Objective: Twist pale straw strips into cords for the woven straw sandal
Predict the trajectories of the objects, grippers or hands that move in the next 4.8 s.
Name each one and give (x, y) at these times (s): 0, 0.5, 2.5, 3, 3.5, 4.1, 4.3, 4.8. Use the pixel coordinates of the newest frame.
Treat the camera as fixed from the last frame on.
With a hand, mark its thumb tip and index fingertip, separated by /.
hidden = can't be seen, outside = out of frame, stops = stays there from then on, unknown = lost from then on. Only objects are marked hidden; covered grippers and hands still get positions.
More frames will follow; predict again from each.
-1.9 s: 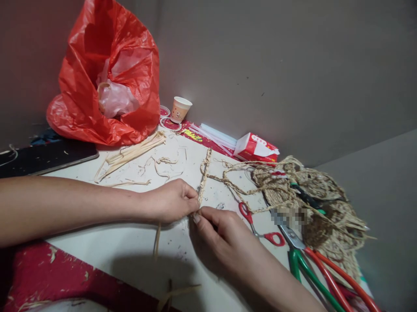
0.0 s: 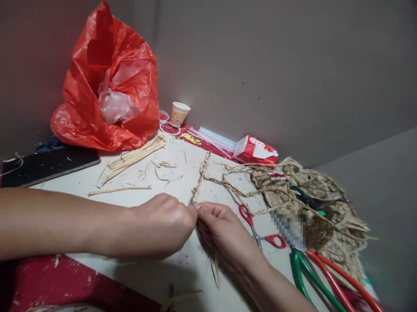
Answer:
wide pale straw husk: (135, 158) (135, 158) (130, 165) (132, 165) (140, 167) (157, 164) (163, 161) (151, 166)
left hand: (180, 225)/(181, 226) (200, 212)/(195, 221) (204, 211)/(207, 205) unknown
right hand: (191, 203)/(205, 225) (196, 202)/(200, 219) (142, 151)/(147, 151) (144, 150)/(149, 150) (148, 146)/(152, 146) (158, 137)/(160, 139) (160, 137)/(162, 138) (160, 142)/(162, 144)

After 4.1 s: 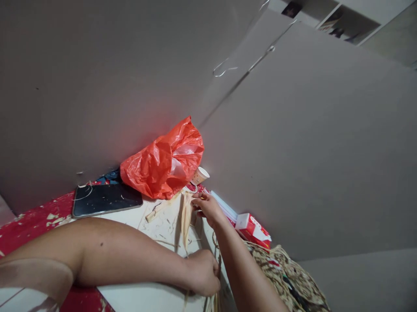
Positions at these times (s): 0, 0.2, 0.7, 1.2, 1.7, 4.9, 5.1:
wide pale straw husk: (186, 218) (192, 217) (175, 215) (189, 213) outside (173, 211) (173, 211)
narrow pale straw strip: hidden hidden hidden hidden hidden (218, 260) (239, 288)
left hand: (214, 289)/(218, 291) (214, 287)/(217, 292) (211, 287)/(215, 292) (213, 286)/(215, 290) (223, 274)/(221, 279) (225, 280)/(226, 284) (227, 281)/(228, 287)
right hand: (191, 194)/(190, 194) (193, 194)/(191, 193) (188, 196)/(187, 196) (202, 189)/(201, 192) (249, 305)/outside (212, 201)/(215, 211) (241, 229)/(231, 231)

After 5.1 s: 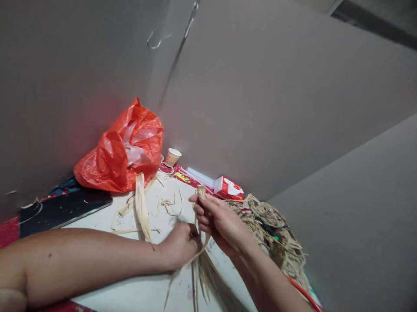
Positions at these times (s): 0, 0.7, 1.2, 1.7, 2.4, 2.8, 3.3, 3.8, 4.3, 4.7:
narrow pale straw strip: (203, 245) outside (234, 305) (241, 299) (238, 306) (247, 308) (238, 301) (231, 304) hidden hidden
left hand: (202, 244)/(203, 248) (208, 237)/(205, 244) (210, 237)/(206, 244) (211, 237)/(205, 245) (212, 237)/(207, 245) (213, 238)/(208, 247) (210, 241)/(208, 250) (209, 243)/(209, 252) (206, 245)/(208, 251) (203, 243)/(205, 250)
right hand: (197, 195)/(193, 200) (229, 247)/(227, 266) (228, 237)/(215, 242) (220, 242)/(218, 236) (211, 242)/(211, 237) (212, 245)/(214, 262) (211, 244)/(212, 259) (212, 246)/(216, 263) (217, 262)/(210, 262) (203, 268)/(202, 247)

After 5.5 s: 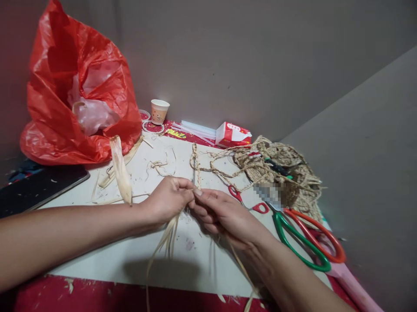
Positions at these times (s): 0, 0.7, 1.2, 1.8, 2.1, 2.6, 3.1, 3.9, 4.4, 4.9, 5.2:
left hand: (196, 196)/(198, 201) (199, 196)/(203, 204) (193, 219)/(191, 217) (199, 198)/(200, 209) (196, 204)/(201, 215) (198, 201)/(199, 212) (201, 201)/(195, 207) (198, 205)/(197, 216) (204, 206)/(195, 217) (206, 200)/(199, 213) (208, 206)/(202, 218)
right hand: (191, 191)/(196, 209) (199, 191)/(211, 212) (199, 194)/(210, 217) (201, 196)/(206, 211) (199, 200)/(204, 214) (198, 199)/(202, 214) (200, 204)/(201, 218) (202, 205)/(210, 221) (203, 224)/(193, 224) (222, 200)/(226, 221) (198, 197)/(203, 218)

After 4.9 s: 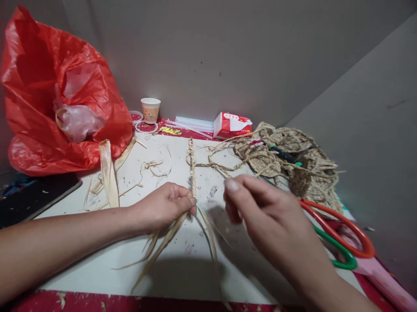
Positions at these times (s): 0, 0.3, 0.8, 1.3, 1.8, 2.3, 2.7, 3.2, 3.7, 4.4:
braided straw cord: (193, 181) (193, 180) (194, 182) (194, 181) (193, 180) (193, 165) (193, 181) stops
left hand: (200, 200)/(194, 215) (202, 206)/(196, 220) (201, 209)/(192, 221) (194, 209)/(189, 220) (183, 221)/(181, 225) (194, 221)/(197, 210) (191, 209)/(195, 220) (192, 202)/(185, 213) (194, 206)/(186, 218) (200, 205)/(192, 217)
right hand: (212, 199)/(220, 223) (190, 198)/(198, 220) (192, 214)/(195, 219) (192, 204)/(213, 220) (190, 197)/(208, 221) unknown

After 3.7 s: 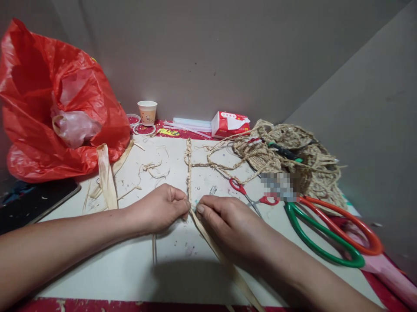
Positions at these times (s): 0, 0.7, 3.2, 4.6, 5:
braided straw cord: (189, 183) (192, 184) (185, 181) (193, 164) (189, 170)
wide pale straw husk: (107, 178) (107, 178) (104, 207) (165, 243) (173, 252)
left hand: (193, 207)/(185, 220) (199, 206)/(191, 219) (93, 157)/(70, 175) (195, 209)/(184, 207) (193, 209)/(176, 210)
right hand: (198, 208)/(209, 226) (192, 294)/(210, 306) (190, 199)/(197, 209) (189, 200)/(194, 217) (187, 201)/(196, 217)

